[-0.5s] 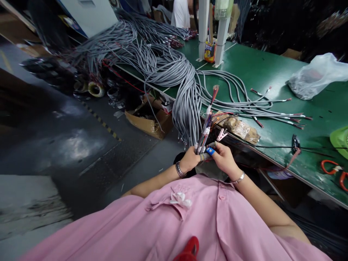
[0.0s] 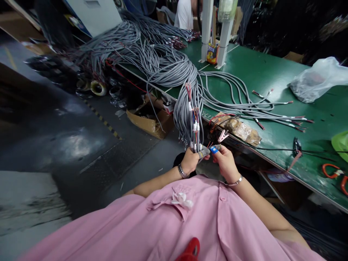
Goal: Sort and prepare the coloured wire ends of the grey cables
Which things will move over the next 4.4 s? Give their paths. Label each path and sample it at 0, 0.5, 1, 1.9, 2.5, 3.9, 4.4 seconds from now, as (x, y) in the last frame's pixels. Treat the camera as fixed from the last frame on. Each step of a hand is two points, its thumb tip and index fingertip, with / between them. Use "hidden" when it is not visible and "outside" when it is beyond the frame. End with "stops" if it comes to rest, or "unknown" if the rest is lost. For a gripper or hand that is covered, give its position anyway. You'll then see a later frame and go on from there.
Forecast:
bunch of grey cables with coloured wire ends: (195, 133) (193, 132) (197, 133) (200, 134) (204, 137) (210, 129) (206, 129)
left hand: (210, 150)/(208, 152) (210, 149)/(207, 150) (212, 151)/(209, 152) (214, 152)/(209, 156) (215, 156)/(211, 157) (220, 149)/(215, 151) (219, 149)/(215, 152)
right hand: (212, 148)/(212, 151) (211, 149)/(211, 148) (214, 148)/(213, 149) (213, 149)/(212, 148) (212, 149)/(213, 151) (231, 132)/(220, 137) (229, 134)/(223, 137)

